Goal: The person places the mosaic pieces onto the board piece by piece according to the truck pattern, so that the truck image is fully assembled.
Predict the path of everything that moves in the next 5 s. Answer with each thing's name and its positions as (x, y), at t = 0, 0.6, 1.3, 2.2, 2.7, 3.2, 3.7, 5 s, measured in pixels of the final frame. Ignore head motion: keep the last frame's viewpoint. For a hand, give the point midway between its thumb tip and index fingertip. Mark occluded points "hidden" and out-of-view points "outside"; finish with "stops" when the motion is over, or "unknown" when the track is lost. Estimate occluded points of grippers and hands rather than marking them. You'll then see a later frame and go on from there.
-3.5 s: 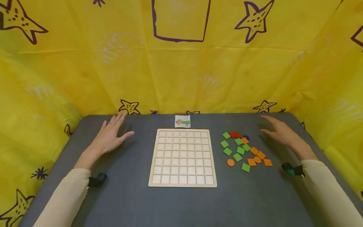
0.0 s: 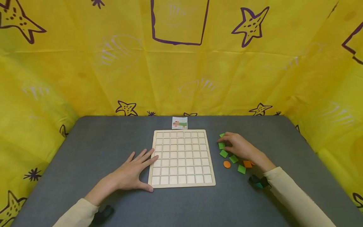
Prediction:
green square tile: (222, 146) (222, 147) (222, 147) (220, 146) (216, 146) (214, 148) (209, 152) (204, 154)
right hand: (219, 147) (221, 147) (222, 147) (219, 146) (215, 147) (212, 148) (208, 152) (202, 153)

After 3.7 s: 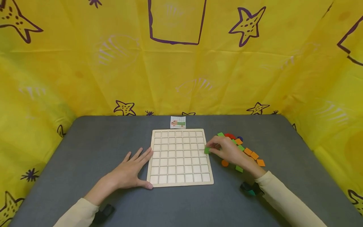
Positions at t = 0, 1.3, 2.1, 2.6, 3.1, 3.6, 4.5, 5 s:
right hand: (206, 151) (200, 152) (198, 153) (209, 145) (218, 145) (225, 147) (232, 155) (229, 157)

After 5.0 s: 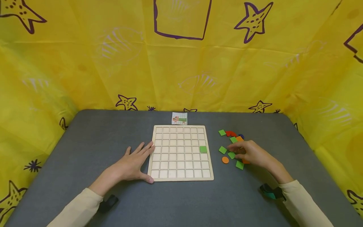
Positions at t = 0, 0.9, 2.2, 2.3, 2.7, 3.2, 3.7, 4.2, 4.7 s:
green square tile: (232, 155) (231, 155) (229, 152) (229, 152) (227, 151) (223, 151) (220, 152) (215, 151) (212, 151)
right hand: (230, 155) (228, 156) (228, 151) (228, 151) (227, 150) (223, 151) (219, 151) (214, 151) (211, 151)

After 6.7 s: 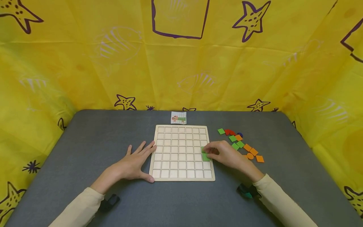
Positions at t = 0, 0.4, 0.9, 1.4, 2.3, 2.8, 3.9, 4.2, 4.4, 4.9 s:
green square tile: (221, 149) (221, 149) (221, 149) (221, 149) (221, 149) (221, 149) (221, 148) (221, 149) (219, 149) (213, 148)
right hand: (203, 156) (203, 156) (203, 156) (203, 156) (212, 152) (218, 150) (219, 151) (219, 149) (218, 149) (212, 148)

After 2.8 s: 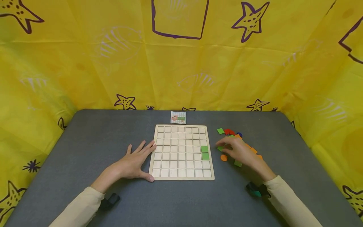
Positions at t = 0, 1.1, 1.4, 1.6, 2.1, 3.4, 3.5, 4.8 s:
green square tile: (221, 149) (220, 148) (220, 149) (219, 149) (213, 148) (200, 148) (199, 148) (197, 149)
right hand: (218, 149) (218, 150) (218, 148) (218, 148) (211, 147) (198, 146) (197, 146) (193, 148)

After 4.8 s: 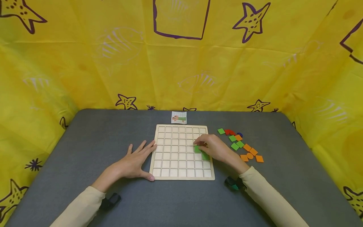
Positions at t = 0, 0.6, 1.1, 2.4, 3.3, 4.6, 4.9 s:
green square tile: (239, 164) (239, 164) (239, 164) (239, 164) (238, 163) (232, 158) (230, 155)
right hand: (194, 148) (193, 149) (199, 145) (228, 150) (234, 162) (230, 157) (228, 154)

